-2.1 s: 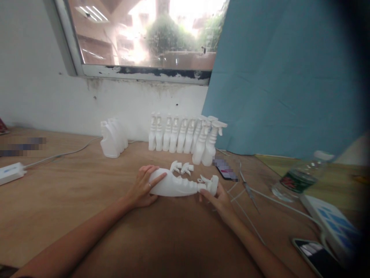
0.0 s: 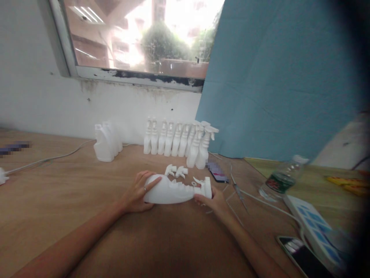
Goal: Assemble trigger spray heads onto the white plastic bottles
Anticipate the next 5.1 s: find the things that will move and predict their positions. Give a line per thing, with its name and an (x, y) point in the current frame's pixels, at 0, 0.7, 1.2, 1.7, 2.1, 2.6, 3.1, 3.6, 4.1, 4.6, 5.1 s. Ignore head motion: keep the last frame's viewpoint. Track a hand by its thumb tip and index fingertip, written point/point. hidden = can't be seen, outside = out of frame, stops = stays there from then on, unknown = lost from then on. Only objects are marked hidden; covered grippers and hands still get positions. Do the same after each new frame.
white plastic bottle: (165, 191) (164, 193) (164, 196) (167, 195) (169, 197) (162, 192) (172, 148) (185, 147) (184, 153) stops
white trigger spray head: (206, 188) (206, 189) (207, 191) (212, 188) (210, 190) (209, 192) (166, 112) (191, 128) stops
white trigger spray head: (170, 170) (170, 170) (170, 170) (170, 170) (170, 170) (170, 170) (170, 170) (170, 170) (180, 172) (159, 179) (161, 195)
small white ring washer: hidden hidden hidden (193, 183) (193, 183) (193, 183) (193, 183) (195, 184) (196, 185) (183, 191) (165, 199)
left hand: (153, 198)/(161, 177) (152, 205)/(160, 180) (152, 208)/(160, 181) (157, 208)/(164, 181) (157, 212)/(165, 184) (150, 181)/(153, 173) (168, 156)/(164, 152) (183, 159)/(179, 156) (184, 162)/(179, 161) (163, 183)/(164, 174) (159, 195)/(165, 193)

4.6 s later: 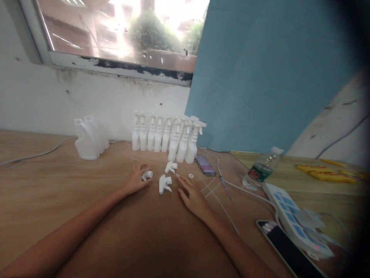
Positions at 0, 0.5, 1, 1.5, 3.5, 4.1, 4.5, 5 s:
white trigger spray head: (147, 175) (147, 191) (148, 198) (150, 201) (153, 203) stops
small white ring washer: (171, 186) (152, 195) (150, 196) hidden hidden hidden hidden hidden
thin translucent dip tube: hidden (199, 189) (199, 189) (199, 189) (203, 176) (171, 176) (162, 177) (176, 183)
left hand: (151, 179)/(152, 170) (146, 191)/(153, 189) (149, 195)/(157, 194) (153, 210)/(158, 197) (155, 211)/(157, 200) (154, 212)/(161, 200) stops
right hand: (180, 189)/(176, 177) (163, 207)/(150, 198) (164, 206)/(150, 197) (159, 206)/(155, 196) (206, 175)/(205, 176) (163, 185)/(164, 186) (158, 196)/(158, 195) (160, 192)/(161, 197)

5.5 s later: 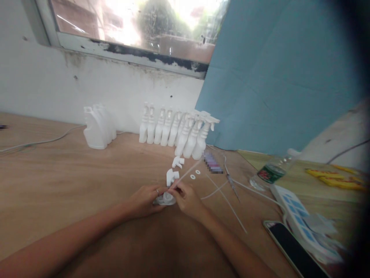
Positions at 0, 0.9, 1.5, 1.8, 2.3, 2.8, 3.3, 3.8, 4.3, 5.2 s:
white plastic bottle: (93, 131) (93, 131) (93, 131) (93, 131) (93, 131) (115, 138) (139, 155) (145, 162) (160, 178) (164, 181)
white trigger spray head: (166, 199) (166, 199) (166, 200) (166, 199) (214, 166) (213, 168) (221, 171) (215, 169) (203, 176) (204, 178)
thin translucent dip tube: (186, 174) (182, 181) (162, 163) (169, 162) (177, 171) (188, 157) (191, 158) (190, 165) hidden hidden
left hand: (163, 206)/(172, 192) (165, 206)/(167, 200) (166, 200)/(159, 201) (155, 182)/(154, 188) (106, 138)/(87, 137) (121, 153)/(105, 140) (130, 165)/(131, 149) (135, 172)/(138, 158) (147, 189)/(154, 173) (148, 190)/(156, 175)
right hand: (170, 188)/(172, 193) (169, 192)/(170, 197) (177, 206)/(162, 189) (177, 199)/(166, 188) (214, 169)/(210, 165) (215, 168)/(214, 165) (221, 168)/(222, 165) (213, 169)/(212, 166) (194, 184)/(195, 170) (195, 179)/(199, 172)

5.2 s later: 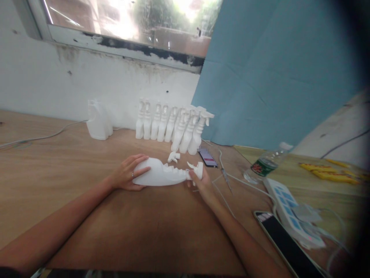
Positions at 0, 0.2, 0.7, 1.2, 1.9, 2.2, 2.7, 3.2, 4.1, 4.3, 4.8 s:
white plastic bottle: (156, 173) (155, 172) (155, 175) (140, 173) (134, 174) (157, 172) (144, 145) (165, 135) (170, 138) stops
white trigger spray head: (197, 171) (195, 170) (196, 175) (185, 179) (181, 183) (191, 175) (161, 132) (168, 113) (175, 113) stops
small white ring washer: (188, 170) (188, 170) (188, 170) (188, 170) (188, 170) (188, 170) (188, 170) (187, 173) (185, 178) (182, 178) (180, 178)
left hand: (143, 183)/(150, 169) (144, 184)/(151, 168) (142, 185)/(151, 170) (159, 189)/(170, 169) (160, 192)/(166, 177) (152, 178)/(158, 160) (149, 149)/(145, 139) (168, 143)/(162, 135) (181, 162)/(181, 160) (177, 162)/(180, 156) (166, 159)/(169, 155)
right hand: (189, 172)/(192, 165) (187, 172)/(190, 166) (186, 175)/(188, 176) (174, 180)/(176, 180) (169, 188)/(173, 185) (179, 180)/(181, 172) (189, 175)/(185, 169) (187, 177)/(184, 171) (185, 178)/(181, 177) (183, 178)/(181, 180) (181, 178)/(180, 180)

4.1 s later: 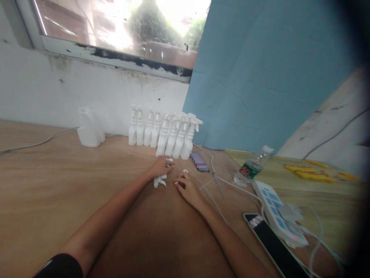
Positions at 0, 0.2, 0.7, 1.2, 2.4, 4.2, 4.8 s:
white trigger spray head: (169, 161) (167, 160) (163, 165) (168, 160) (154, 196) (160, 191) (155, 191)
small white ring washer: (176, 183) (173, 184) (172, 183) (173, 183) (156, 189) hidden hidden
thin translucent dip tube: (201, 187) (201, 187) (201, 187) (201, 187) (201, 187) (201, 187) (208, 195)
left hand: (173, 167)/(173, 165) (170, 167)/(172, 162) (158, 165)/(161, 160) (170, 164)/(172, 157) (151, 204)/(158, 195) (158, 196)/(162, 191) (151, 198)/(155, 191)
right hand: (177, 183)/(173, 183) (175, 183)/(173, 185) (173, 183)/(172, 186) (175, 182)/(173, 185) (156, 202)/(153, 192) (161, 196)/(157, 189) (190, 187)/(183, 183)

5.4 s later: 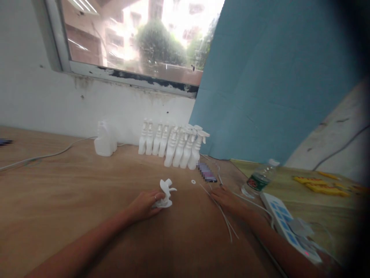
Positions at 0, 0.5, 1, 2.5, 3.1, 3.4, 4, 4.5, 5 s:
white trigger spray head: (164, 202) (164, 201) (163, 201) (161, 200) (175, 201) (196, 176) (196, 176) (207, 177) (211, 177)
white plastic bottle: (102, 141) (102, 141) (102, 141) (102, 141) (102, 141) (102, 141) (123, 154) (145, 168) (142, 165)
thin translucent dip tube: (224, 215) (209, 208) (184, 185) (173, 179) (157, 169) (166, 172) (169, 167) (187, 167) (185, 168)
left hand: (161, 208)/(166, 199) (161, 207)/(167, 194) (160, 206)/(166, 195) (160, 206)/(165, 194) (145, 176)/(145, 175) (110, 148)/(92, 145) unknown
right hand: (217, 196)/(211, 198) (218, 197)/(213, 199) (181, 195)/(179, 195) (165, 193)/(164, 195) (178, 199)/(174, 189) (195, 180)/(191, 179) (198, 177)/(192, 177) (205, 177)/(203, 177) (207, 177)/(206, 177)

